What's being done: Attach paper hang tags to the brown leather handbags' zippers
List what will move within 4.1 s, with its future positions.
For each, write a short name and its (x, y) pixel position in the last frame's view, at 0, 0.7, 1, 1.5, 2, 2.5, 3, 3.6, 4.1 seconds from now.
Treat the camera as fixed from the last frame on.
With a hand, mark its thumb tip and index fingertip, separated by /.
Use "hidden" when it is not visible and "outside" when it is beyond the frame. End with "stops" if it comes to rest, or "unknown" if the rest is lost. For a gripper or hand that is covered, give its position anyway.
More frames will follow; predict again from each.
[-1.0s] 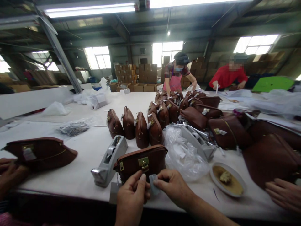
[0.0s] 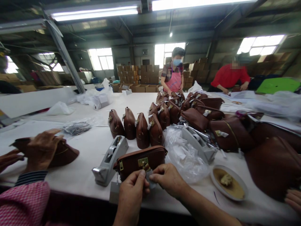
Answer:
left hand: (147, 170)/(147, 175) (143, 169)/(145, 176) (142, 167)/(143, 169) (144, 162)/(145, 168) stops
right hand: (152, 177)/(151, 180) (149, 172)/(150, 178) (148, 170)/(147, 177) (147, 167)/(147, 174) (147, 168)/(147, 174) (145, 172)/(147, 175) (147, 170)/(149, 178) stops

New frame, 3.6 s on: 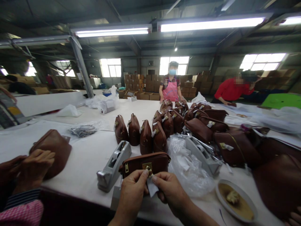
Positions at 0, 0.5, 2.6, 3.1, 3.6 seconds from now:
small translucent white tag: (152, 186) (152, 186) hidden hidden (141, 193)

